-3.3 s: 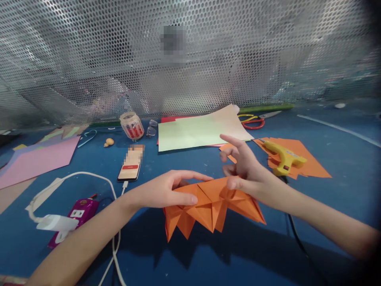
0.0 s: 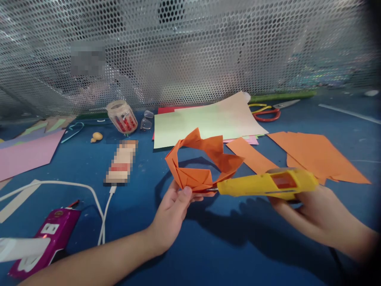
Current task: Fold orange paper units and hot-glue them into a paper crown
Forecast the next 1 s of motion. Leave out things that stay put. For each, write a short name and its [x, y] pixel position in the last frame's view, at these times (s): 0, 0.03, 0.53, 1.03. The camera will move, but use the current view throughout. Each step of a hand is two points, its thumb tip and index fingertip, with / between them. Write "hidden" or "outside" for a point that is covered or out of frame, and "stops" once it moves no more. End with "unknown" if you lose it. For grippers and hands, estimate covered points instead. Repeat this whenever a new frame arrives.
orange folded paper crown: [197, 177] [197, 177] [198, 178] [200, 185]
yellow hot glue gun: [274, 184] [274, 186] [276, 198] [285, 201]
left hand: [194, 182]/[198, 178] [194, 182]/[198, 178] [195, 184]/[200, 180] [207, 196]/[202, 187]
right hand: [271, 191]/[267, 194] [269, 192]/[265, 194] [260, 191]/[261, 193] [266, 196]/[266, 189]

